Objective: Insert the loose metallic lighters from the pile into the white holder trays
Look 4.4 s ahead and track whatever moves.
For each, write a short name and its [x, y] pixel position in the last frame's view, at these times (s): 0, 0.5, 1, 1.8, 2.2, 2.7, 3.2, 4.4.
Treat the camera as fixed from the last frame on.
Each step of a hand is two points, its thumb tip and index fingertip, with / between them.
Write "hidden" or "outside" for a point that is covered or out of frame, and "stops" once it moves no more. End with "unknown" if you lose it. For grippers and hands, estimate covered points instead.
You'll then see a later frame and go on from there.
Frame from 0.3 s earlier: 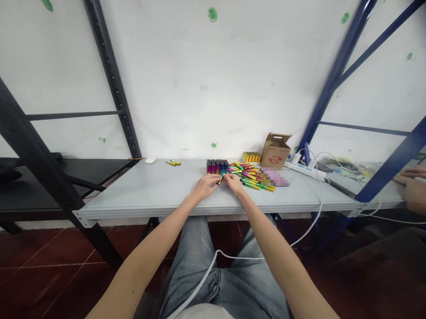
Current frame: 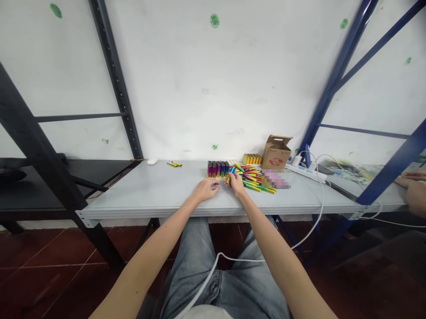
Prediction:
right hand: [229, 171]/[228, 176] [230, 170]/[232, 172] [239, 167]/[233, 175] [237, 168]/[233, 176] [237, 170]/[233, 176] [236, 170]/[233, 176] [236, 170]/[232, 177] [223, 173]/[223, 170]

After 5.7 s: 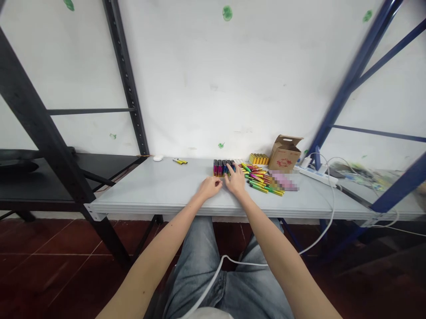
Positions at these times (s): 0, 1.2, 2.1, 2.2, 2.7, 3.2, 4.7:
silver and gold metallic lighter: [182, 162] [186, 160] [207, 177] [210, 176] [228, 179] [242, 175] [240, 177]
silver and gold metallic lighter: [177, 160] [180, 160] [203, 179] [204, 178] [200, 177] stops
left hand: [221, 182]/[222, 187] [195, 167]/[189, 163] [210, 180]/[206, 170] [212, 182]/[207, 166] [226, 186]/[231, 169] [221, 183]/[221, 181] [219, 182]/[219, 184]
right hand: [226, 174]/[227, 164] [231, 175]/[233, 170] [235, 177]/[233, 176] [234, 176]/[231, 176] [224, 180]/[224, 178] [239, 173]/[237, 171] [242, 169]/[236, 175]

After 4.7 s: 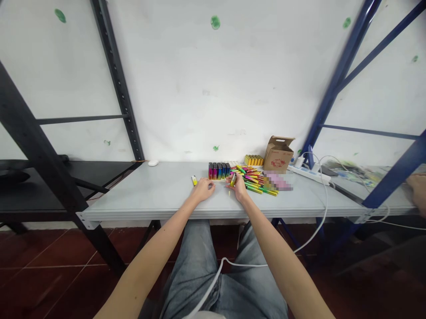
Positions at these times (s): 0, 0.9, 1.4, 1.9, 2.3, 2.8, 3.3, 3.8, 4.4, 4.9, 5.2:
left hand: [214, 185]/[214, 187] [214, 186]/[214, 187] [214, 186]/[214, 187] [214, 186]/[214, 187] [214, 186]/[214, 187] [214, 186]/[214, 187] [214, 186]/[214, 187] [214, 186]/[214, 188] [214, 186]/[214, 188] [200, 180]/[195, 173] [198, 184]/[196, 179]
right hand: [236, 171]/[230, 177] [238, 170]/[231, 178] [237, 172]/[231, 178] [236, 173]/[232, 178] [236, 173]/[232, 178] [235, 173]/[231, 179] [234, 172]/[228, 179] [230, 178]/[231, 174] [227, 177]/[226, 176] [225, 178]/[228, 175] [225, 173]/[227, 173]

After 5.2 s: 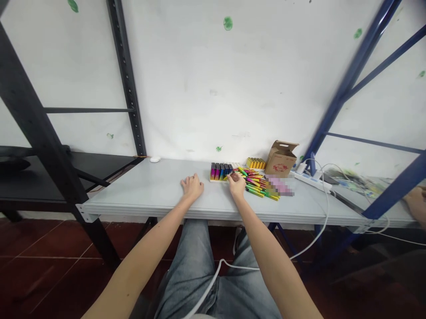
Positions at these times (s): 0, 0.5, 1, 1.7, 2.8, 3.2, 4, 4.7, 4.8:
silver and gold metallic lighter: [198, 179] [199, 178] [202, 174] [215, 182] [230, 180] [232, 182] stops
left hand: [200, 183]/[198, 179] [197, 183]/[198, 180] [200, 177]/[204, 173] [213, 186]/[214, 180] [210, 180]/[211, 186] stops
right hand: [228, 175]/[230, 174] [225, 175]/[225, 175] [226, 177]/[225, 180] [214, 184]/[214, 184] [227, 175]/[228, 177] [233, 172]/[229, 178] stops

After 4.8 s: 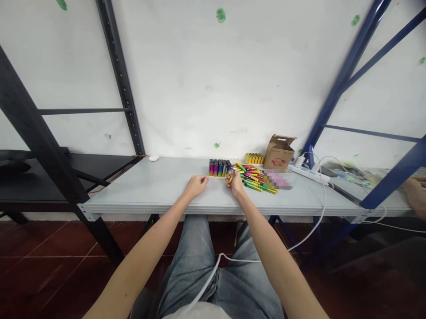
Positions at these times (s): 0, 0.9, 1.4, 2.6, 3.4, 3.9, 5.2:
left hand: [208, 178]/[209, 184] [208, 179]/[208, 184] [208, 178]/[209, 184] [207, 176]/[209, 183] [208, 177]/[209, 185] [208, 177]/[209, 185] [213, 186]/[211, 180]
right hand: [234, 169]/[230, 174] [234, 167]/[230, 173] [229, 171]/[231, 171] [233, 171]/[230, 171] [232, 171]/[230, 171] [230, 174]/[232, 169] [224, 181]/[226, 174]

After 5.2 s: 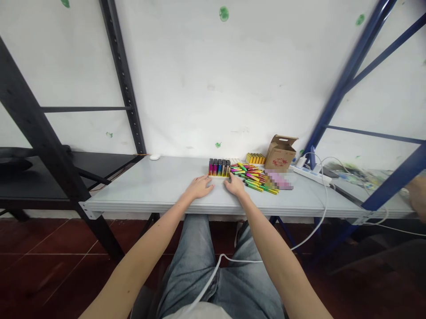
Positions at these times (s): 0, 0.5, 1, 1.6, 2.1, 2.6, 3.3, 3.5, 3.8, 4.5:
white holder tray of multicolored lighters: [219, 168] [213, 168] [214, 168] [213, 167] [213, 167] [212, 165] [212, 165] [212, 164] [208, 160] [206, 157]
left hand: [214, 185]/[213, 179] [210, 182]/[208, 180] [208, 181]/[207, 178] [209, 182]/[207, 178] [209, 183]/[208, 180] [210, 183]/[207, 176] [219, 183]/[219, 178] [222, 181]/[219, 176] [218, 175]/[215, 172] [214, 177]/[211, 174]
right hand: [225, 181]/[227, 173] [219, 184]/[223, 171] [223, 182]/[220, 177] [220, 182]/[219, 176] [218, 183]/[218, 177] [216, 182]/[218, 174] [225, 180]/[225, 176] [225, 180]/[226, 178] stops

